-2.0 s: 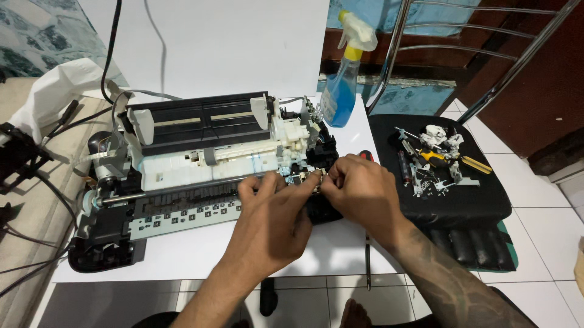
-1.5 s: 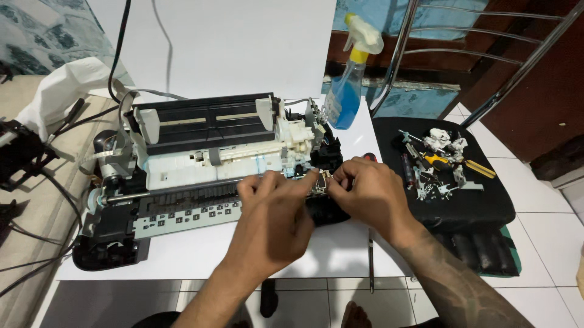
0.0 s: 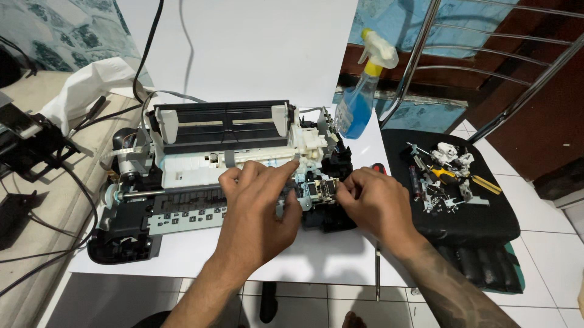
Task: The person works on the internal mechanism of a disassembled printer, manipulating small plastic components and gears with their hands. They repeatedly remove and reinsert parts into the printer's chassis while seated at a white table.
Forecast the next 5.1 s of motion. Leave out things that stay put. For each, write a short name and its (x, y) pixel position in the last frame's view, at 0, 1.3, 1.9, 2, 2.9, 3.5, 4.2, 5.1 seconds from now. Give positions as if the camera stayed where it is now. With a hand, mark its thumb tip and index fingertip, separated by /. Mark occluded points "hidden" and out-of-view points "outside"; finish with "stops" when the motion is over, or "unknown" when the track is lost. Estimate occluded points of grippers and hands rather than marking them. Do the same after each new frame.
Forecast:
left hand: (292, 196)/(296, 163) (284, 206)/(298, 168) (288, 202)/(298, 169) (290, 201)/(300, 170) (326, 238)/(334, 187) (328, 243)/(331, 193) (281, 203)/(288, 174) (313, 199)/(317, 208)
right hand: (343, 186)/(354, 199) (340, 186)/(347, 192) (342, 184)/(352, 194) (340, 183)/(350, 195) (344, 188)/(347, 191) (344, 188)/(352, 198) (347, 184)/(352, 194) (343, 184)/(343, 194)

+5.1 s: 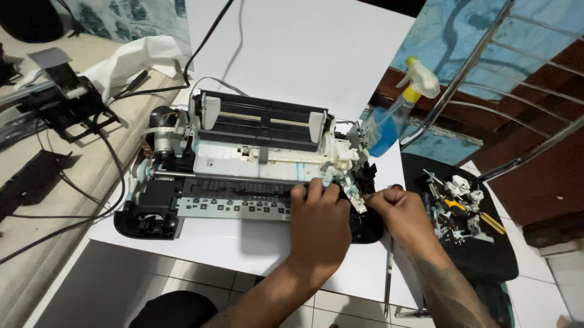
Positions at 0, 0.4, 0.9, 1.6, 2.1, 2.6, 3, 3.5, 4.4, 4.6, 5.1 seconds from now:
small white plastic printer capping assembly: (352, 193) (354, 190) (359, 189) (368, 188) (381, 186) (382, 186) (380, 186) (384, 188) (385, 191) (386, 187) (387, 184)
left hand: (340, 208)/(342, 217) (336, 210)/(340, 216) (336, 209)/(337, 212) (334, 210)/(334, 214) (324, 211)/(328, 206) stops
right hand: (367, 198)/(366, 208) (366, 197)/(367, 203) (371, 199)/(382, 210) (381, 200)/(394, 205) (392, 196)/(398, 207) (389, 200)/(400, 209) (386, 199)/(399, 211) (390, 199)/(403, 209) (389, 199)/(402, 213) (392, 200)/(403, 211) (391, 201)/(399, 209)

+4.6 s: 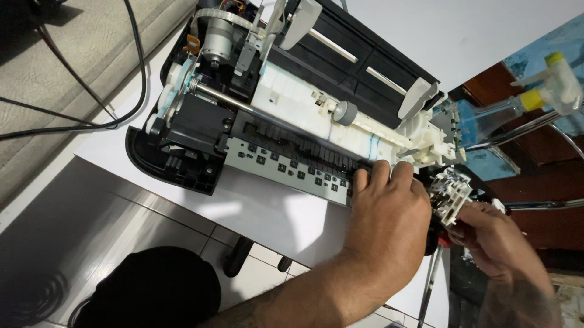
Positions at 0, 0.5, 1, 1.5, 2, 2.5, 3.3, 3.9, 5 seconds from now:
right hand: (451, 211)/(462, 227) (451, 211)/(459, 224) (450, 211)/(457, 226) (451, 208)/(455, 222) (453, 209)/(452, 222) (455, 213)/(455, 223) (455, 211)/(452, 222) (453, 210)/(450, 222) (449, 213)/(447, 227)

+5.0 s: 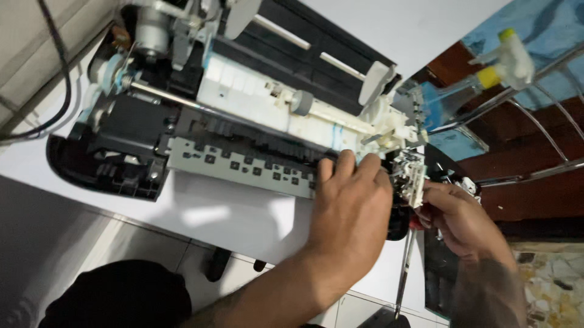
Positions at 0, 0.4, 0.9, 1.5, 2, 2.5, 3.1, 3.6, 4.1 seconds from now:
small white plastic printer capping assembly: (410, 178) (394, 189) (406, 197) (410, 198) (414, 205) (401, 189) (392, 187) stops
left hand: (374, 191)/(379, 192) (373, 197)/(377, 199) (375, 183)/(375, 192) (391, 189)/(388, 193) (381, 185)/(376, 184) (389, 190)/(384, 187) (383, 188)/(383, 192) (393, 190)/(386, 190) (402, 199)/(399, 199)
right hand: (419, 197)/(418, 211) (410, 191)/(423, 213) (435, 191)/(435, 205) (436, 195)/(438, 205) (445, 201)/(437, 207) (423, 195)/(419, 212) (415, 194)/(409, 209) (412, 188)/(405, 202) (413, 189)/(409, 207)

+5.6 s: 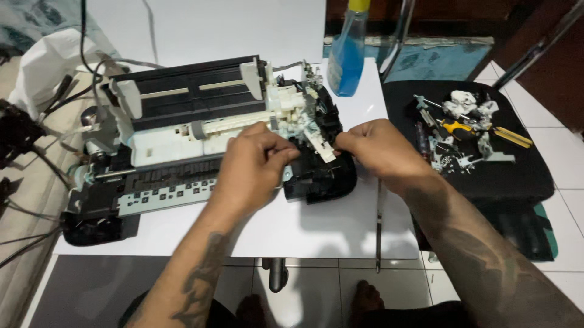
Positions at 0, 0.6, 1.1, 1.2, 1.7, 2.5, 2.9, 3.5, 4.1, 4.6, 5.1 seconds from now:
small white plastic printer capping assembly: (318, 142) (313, 145) (313, 146) (312, 147) (313, 146) (311, 148) (311, 149) (311, 151) (298, 151) (294, 155) (295, 156)
left hand: (295, 154)/(292, 154) (305, 160)/(299, 162) (308, 161)/(299, 164) (308, 161)/(299, 165) (305, 162)/(298, 163) (305, 160)/(297, 164) (302, 164)/(291, 167) (292, 171)/(287, 168) (275, 165)/(278, 157) (274, 162)/(272, 155) (271, 168)/(275, 158)
right hand: (335, 142)/(344, 157) (332, 144)/(334, 156) (333, 148)/(337, 159) (332, 147)/(336, 158) (336, 147)/(337, 159) (330, 150)/(329, 158) (333, 145)/(337, 154) (332, 145)/(340, 153) (327, 143)/(334, 155) (322, 143)/(331, 151) (323, 145)/(335, 148)

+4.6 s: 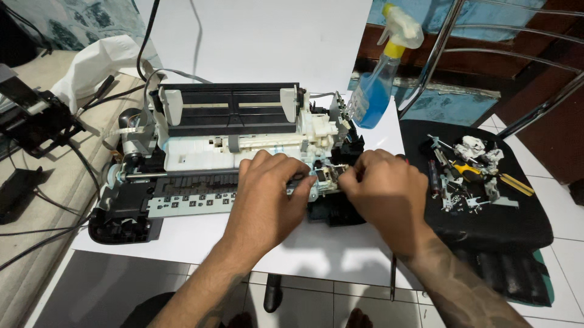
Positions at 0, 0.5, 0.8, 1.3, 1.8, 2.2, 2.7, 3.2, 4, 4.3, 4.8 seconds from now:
small white plastic printer capping assembly: (328, 179) (328, 180) (328, 181) (333, 180) (331, 181) (332, 179) (330, 180) (333, 178) (344, 176) stops
left hand: (312, 183)/(311, 177) (309, 189)/(314, 180) (312, 196)/(320, 186) (318, 204)/(317, 178) (330, 208)/(308, 190) (333, 206)/(312, 183) (329, 204)/(311, 183) (333, 206)/(315, 173) (333, 205)/(324, 175) (330, 208)/(325, 172) (316, 199)/(327, 173)
right hand: (353, 171)/(360, 179) (354, 172)/(363, 177) (352, 178)/(359, 183) (354, 178)/(362, 188) (351, 176)/(367, 190) (354, 176)/(364, 187) (350, 175)/(360, 183) (353, 173)/(366, 185) (365, 172)/(390, 184) (365, 170)/(390, 183) (367, 171)/(398, 183)

